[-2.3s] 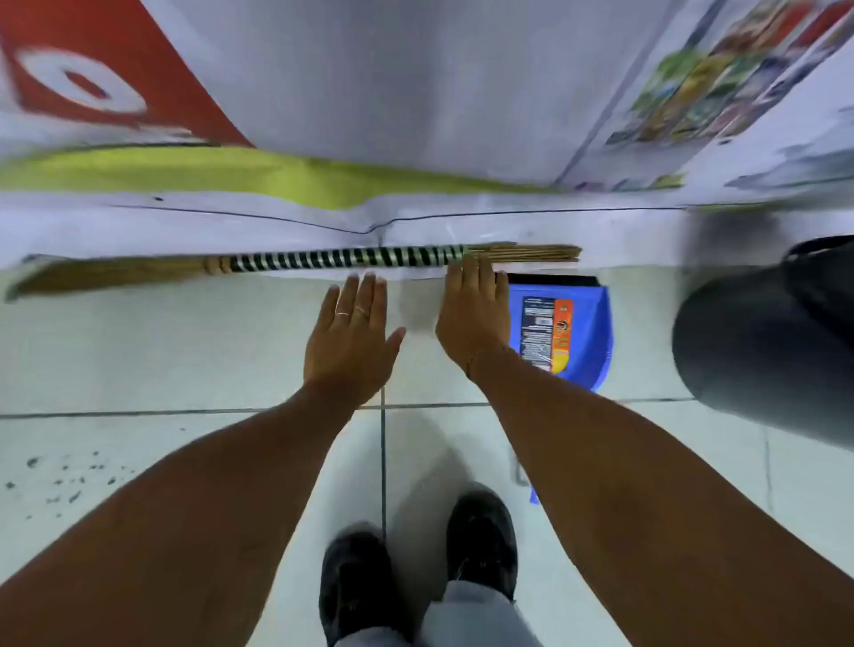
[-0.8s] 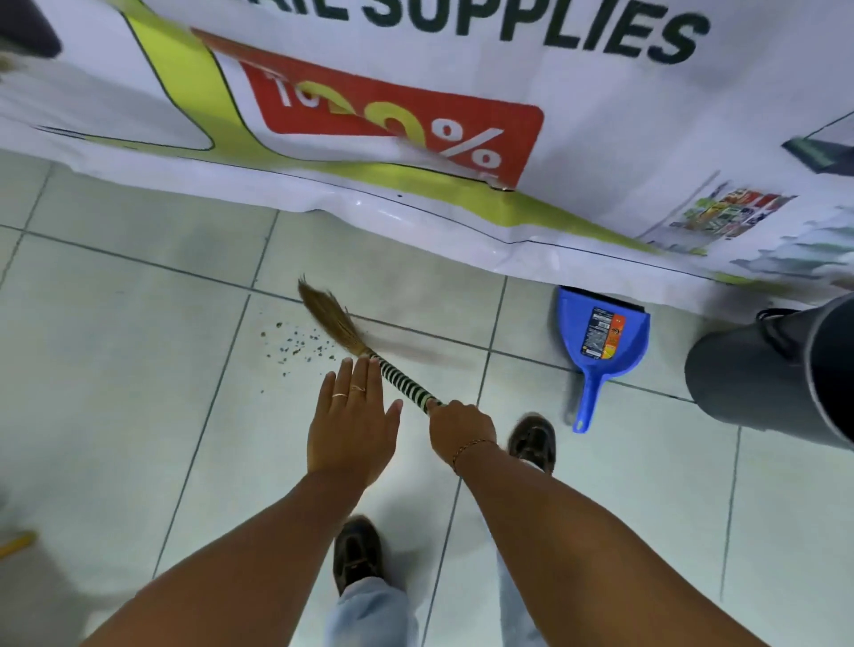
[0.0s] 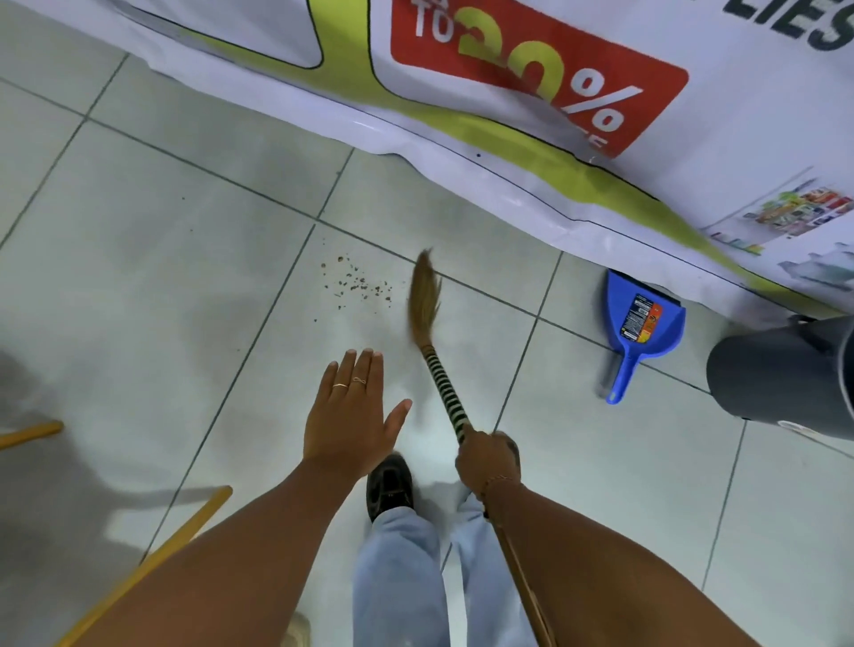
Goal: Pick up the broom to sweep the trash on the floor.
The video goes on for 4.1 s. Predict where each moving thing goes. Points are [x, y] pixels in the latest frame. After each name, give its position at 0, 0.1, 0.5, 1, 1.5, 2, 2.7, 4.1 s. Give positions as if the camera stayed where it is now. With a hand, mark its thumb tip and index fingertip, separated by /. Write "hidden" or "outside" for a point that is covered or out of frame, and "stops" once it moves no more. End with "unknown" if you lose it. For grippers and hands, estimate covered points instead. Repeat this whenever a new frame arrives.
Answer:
straw broom with striped handle: [447, 392] [418, 388] [379, 373] [339, 440] [378, 372] [488, 354] [443, 245] [483, 374]
left hand: [404, 393]/[362, 370] [379, 396]/[338, 383] [320, 392]/[280, 383] [313, 413]/[279, 410] [330, 375]/[294, 378] [420, 325]/[383, 345] [429, 247]/[377, 262] [380, 338]/[329, 344]
right hand: [462, 444]/[463, 431] [435, 438]/[439, 427] [410, 459]/[410, 420] [378, 476]/[375, 451] [430, 435]/[421, 403] [545, 361]/[523, 347] [512, 264]/[492, 246] [516, 424]/[514, 414]

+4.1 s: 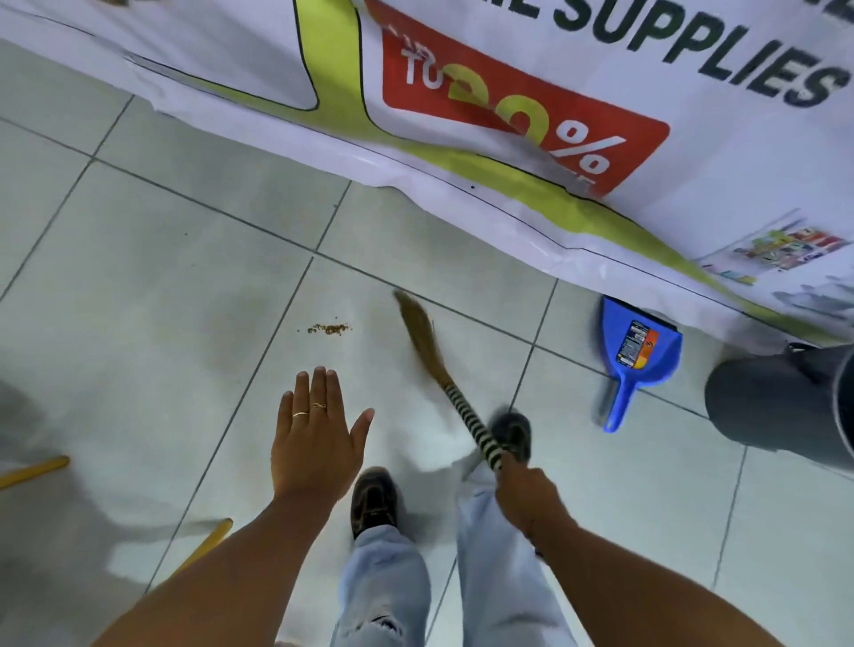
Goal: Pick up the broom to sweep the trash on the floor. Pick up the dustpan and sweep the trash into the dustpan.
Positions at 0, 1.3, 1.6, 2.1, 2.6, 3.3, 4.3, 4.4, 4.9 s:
straw broom with striped handle: [472, 422] [758, 416] [706, 427] [648, 424] [528, 369] [407, 379] [413, 382] [401, 398] [399, 376]
blue plastic dustpan: [638, 350] [638, 350] [635, 348] [579, 335] [436, 359] [287, 385] [278, 376] [276, 376] [308, 354]
left hand: [366, 400]/[320, 399] [654, 400]/[627, 372] [650, 410]/[627, 374] [587, 405]/[568, 391] [431, 440]/[410, 428] [254, 446]/[247, 429] [238, 436]/[226, 411] [239, 436]/[226, 413] [288, 429]/[278, 414]
right hand: [505, 472]/[504, 459] [752, 481]/[764, 477] [704, 472]/[702, 477] [652, 481]/[651, 478] [548, 414]/[552, 401] [431, 409]/[434, 398] [441, 412]/[440, 399] [433, 419]/[430, 405] [422, 422]/[425, 388]

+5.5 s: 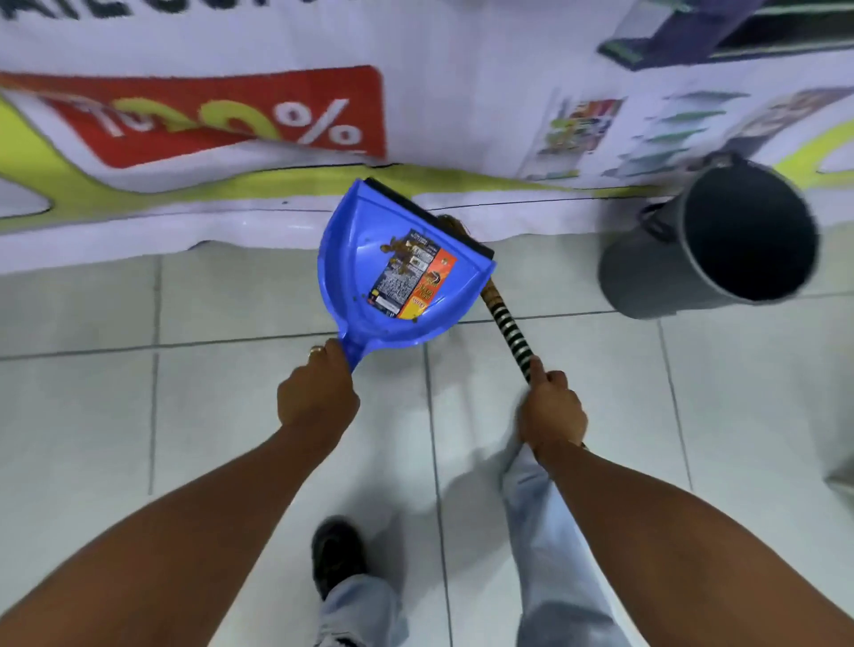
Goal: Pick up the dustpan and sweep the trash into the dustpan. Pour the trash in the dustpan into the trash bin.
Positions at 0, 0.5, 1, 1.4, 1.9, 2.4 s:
straw broom with striped handle: [514, 340] [630, 345] [636, 323] [579, 281] [468, 191] [402, 220]
blue plastic dustpan: [395, 273] [793, 214] [796, 184] [531, 199] [415, 304] [439, 270]
left hand: [350, 373]/[341, 346] [711, 240]/[692, 246] [711, 220]/[702, 232] [456, 270]/[454, 245] [367, 385]/[365, 344] [430, 323]/[416, 316]
right hand: [539, 387]/[538, 352] [667, 384]/[659, 357] [675, 355]/[666, 340] [602, 301]/[594, 279] [527, 204]/[514, 195] [487, 203]/[468, 190]

